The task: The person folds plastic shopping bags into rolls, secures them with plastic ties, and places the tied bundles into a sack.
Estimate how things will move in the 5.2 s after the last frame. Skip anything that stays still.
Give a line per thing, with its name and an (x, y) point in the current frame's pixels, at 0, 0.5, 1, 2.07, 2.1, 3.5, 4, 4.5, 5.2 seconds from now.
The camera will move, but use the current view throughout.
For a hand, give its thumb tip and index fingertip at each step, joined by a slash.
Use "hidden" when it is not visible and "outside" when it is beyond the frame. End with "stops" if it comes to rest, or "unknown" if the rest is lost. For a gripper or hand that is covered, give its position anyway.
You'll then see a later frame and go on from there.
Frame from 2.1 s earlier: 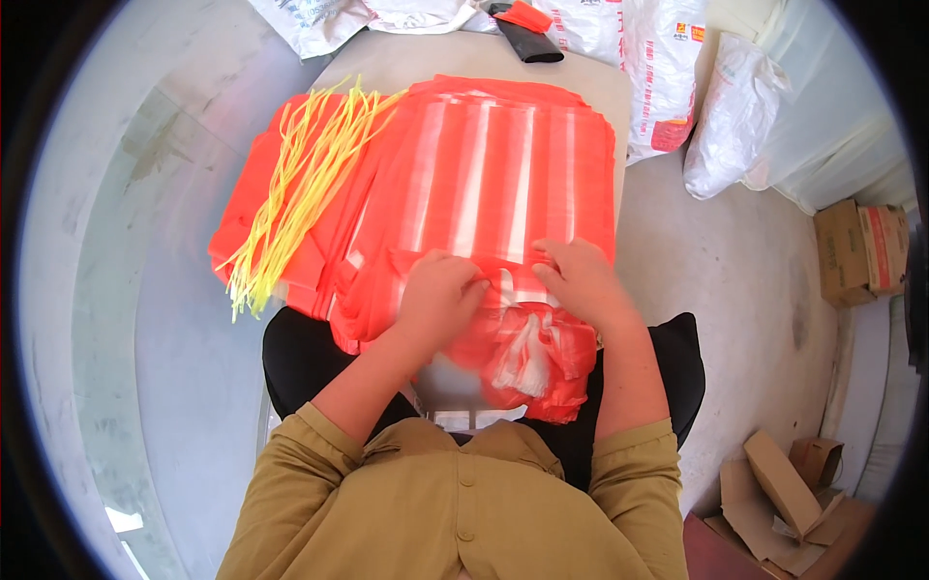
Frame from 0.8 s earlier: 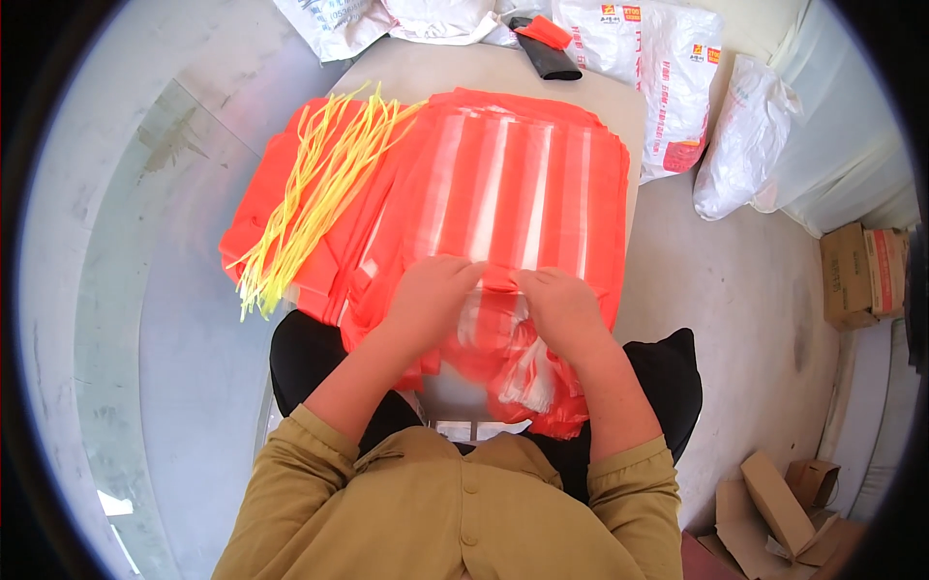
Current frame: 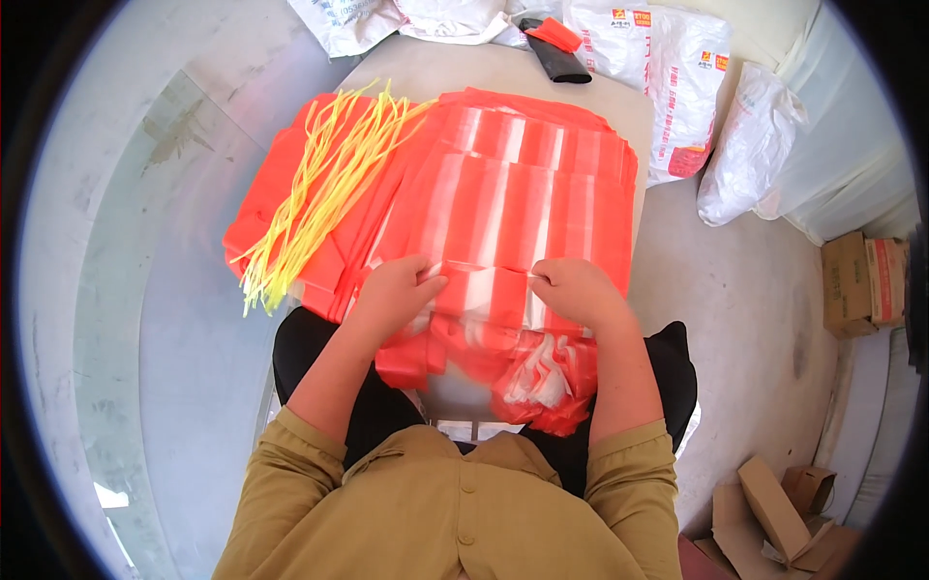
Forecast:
red and white striped plastic bag bundle: (501, 239) (500, 239) (501, 238) (513, 246) (514, 245) (532, 247) (527, 245) (517, 241) (513, 255)
left hand: (441, 282)/(424, 284) (444, 272)/(430, 271) (432, 301)/(440, 257) (426, 243)/(419, 228) (429, 239)/(420, 222) (515, 252)/(494, 246) (514, 246)/(499, 237) (446, 284)/(463, 245) (429, 264)/(443, 251)
right hand: (535, 283)/(543, 288) (532, 322)/(519, 293) (540, 309)/(519, 277) (597, 259)/(606, 251) (600, 257)/(610, 246) (614, 246)/(626, 228) (614, 238)/(632, 216) (560, 301)/(557, 261) (589, 299)/(581, 271)

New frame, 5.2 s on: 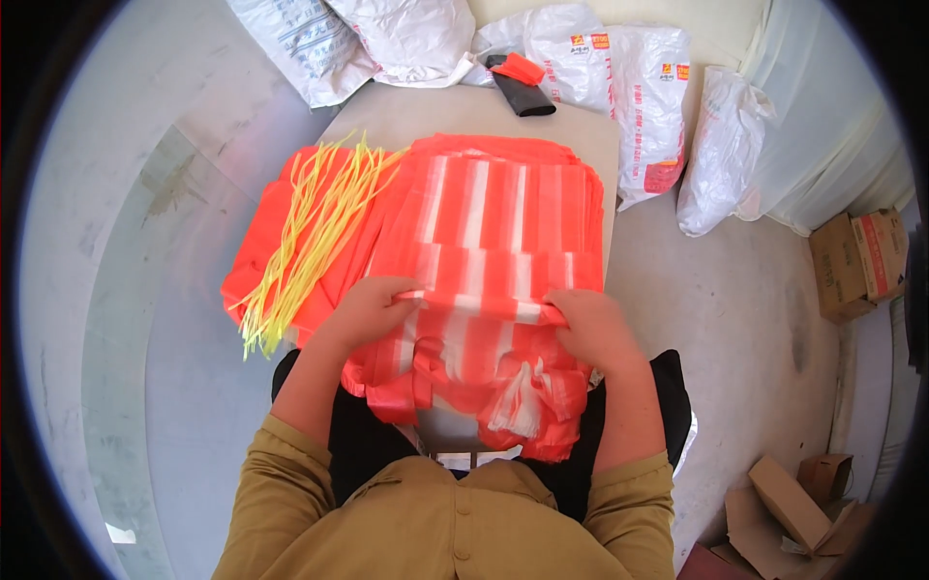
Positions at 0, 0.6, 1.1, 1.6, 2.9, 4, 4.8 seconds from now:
red and white striped plastic bag bundle: (486, 290) (483, 290) (497, 290) (536, 258) (513, 279) stops
left hand: (409, 305)/(421, 292) (440, 297)/(432, 253) (453, 315)/(463, 275) (462, 307)/(468, 285) (460, 353)/(480, 293) (473, 364)/(500, 324) (491, 374)/(497, 332)
right hand: (563, 325)/(554, 299) (504, 319)/(501, 284) (546, 318)/(544, 275) (613, 255)/(640, 226) (490, 358)/(473, 354) (521, 282)/(521, 281) (535, 280)/(532, 267)

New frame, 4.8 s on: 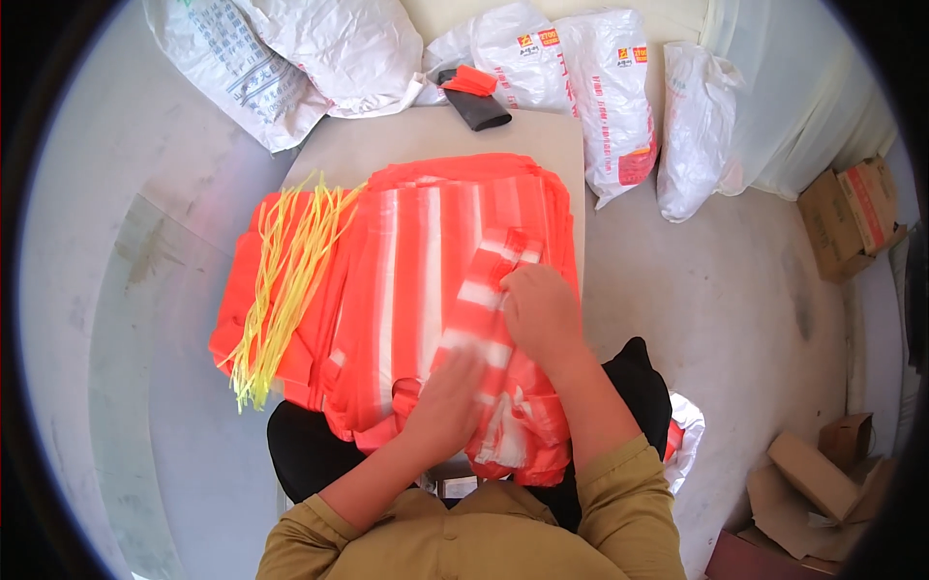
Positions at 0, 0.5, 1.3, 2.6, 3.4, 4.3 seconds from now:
left hand: (477, 404)/(478, 362) (482, 421)/(477, 370) (486, 416)/(493, 367) (511, 441)/(528, 419) (331, 320)/(322, 307) (446, 314)/(460, 306)
right hand: (510, 304)/(506, 289) (483, 331)/(471, 297) (495, 327)/(507, 277) (479, 358)/(489, 285) (491, 352)/(500, 287) (484, 335)/(511, 280)

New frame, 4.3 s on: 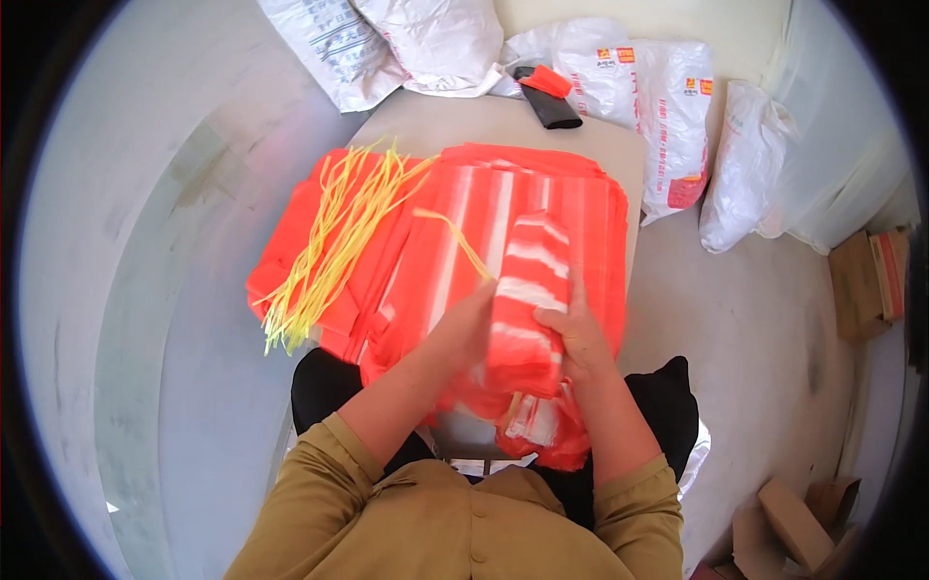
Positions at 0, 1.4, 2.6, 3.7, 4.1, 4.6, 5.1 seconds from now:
yellow plastic tie: (467, 249) (574, 312) (509, 297) (520, 296) (517, 296) (517, 280) (515, 280)
left hand: (505, 288)/(517, 284) (505, 303)/(504, 287) (510, 303)/(502, 304) (510, 307)/(489, 301) (499, 302)/(493, 290) (507, 301)/(523, 278) (513, 300)/(513, 291)
right hand: (538, 313)/(565, 270) (588, 303)/(575, 311) (527, 303)/(518, 294) (538, 296)/(538, 297) (526, 293)/(529, 300) (524, 293)/(522, 293) (522, 298)/(520, 293)

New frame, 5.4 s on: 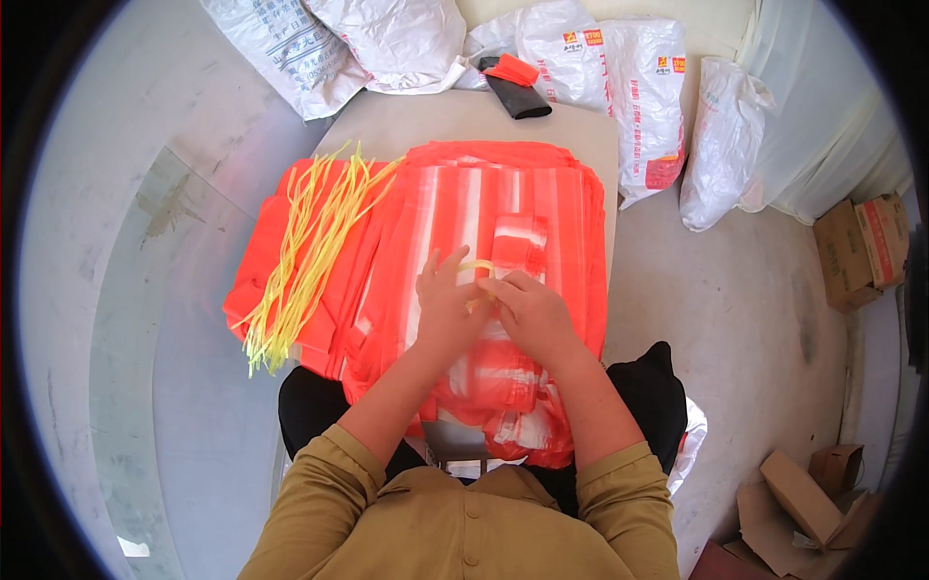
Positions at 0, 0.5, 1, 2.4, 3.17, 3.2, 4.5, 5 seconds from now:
red and white striped plastic bag bundle: (509, 315) (509, 315) (509, 315) (508, 338) (518, 338) (520, 338) (631, 463) (647, 451)
yellow plastic tie: (486, 275) (496, 295) (490, 290) (487, 327) (521, 319) (523, 319) (628, 465) hidden
left hand: (487, 301)/(487, 293) (485, 304)/(485, 296) (486, 299)/(483, 293) (506, 354)/(514, 330) (496, 394)/(499, 365) (496, 392)/(501, 364) (502, 468)/(513, 451) (497, 463)/(507, 455)
right hand: (501, 305)/(490, 289) (502, 299)/(495, 288) (502, 303)/(498, 297) (504, 348)/(495, 310) (571, 289)/(577, 268) (571, 298)/(585, 274) (615, 486)/(624, 480) (604, 478)/(629, 462)

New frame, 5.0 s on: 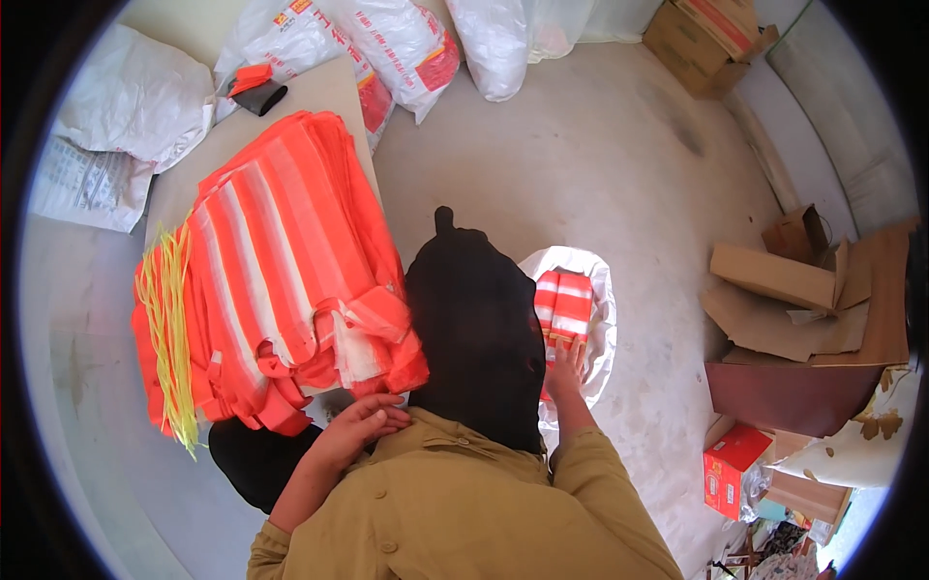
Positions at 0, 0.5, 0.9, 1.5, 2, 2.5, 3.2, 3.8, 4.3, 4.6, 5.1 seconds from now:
red and white striped plastic bag bundle: (569, 319) (580, 298) hidden hidden hidden hidden hidden hidden hidden hidden hidden
red and white striped plastic bags: (279, 254) (279, 254) (279, 254) (279, 254) (282, 257) (268, 265) (270, 258) (264, 279) (270, 277) (281, 269) (274, 263)
left hand: (383, 411)/(398, 399) (377, 405)/(386, 387) (296, 367)/(266, 332) (292, 355)/(264, 324) (278, 348)/(259, 319) (203, 354)/(218, 325) (217, 338)/(230, 315) (249, 389)/(232, 364) (248, 357)/(233, 330) (281, 311)/(273, 282) (290, 328)/(295, 306)
right hand: (546, 367)/(560, 338) (553, 348)/(568, 329) (575, 262)/(595, 237) (348, 331)/(321, 313) (332, 308)/(335, 311) (329, 279)/(323, 286) (333, 272)/(326, 279) (314, 325)/(309, 321) (333, 353)/(327, 352) (338, 360)/(320, 359) (325, 367)/(313, 362)

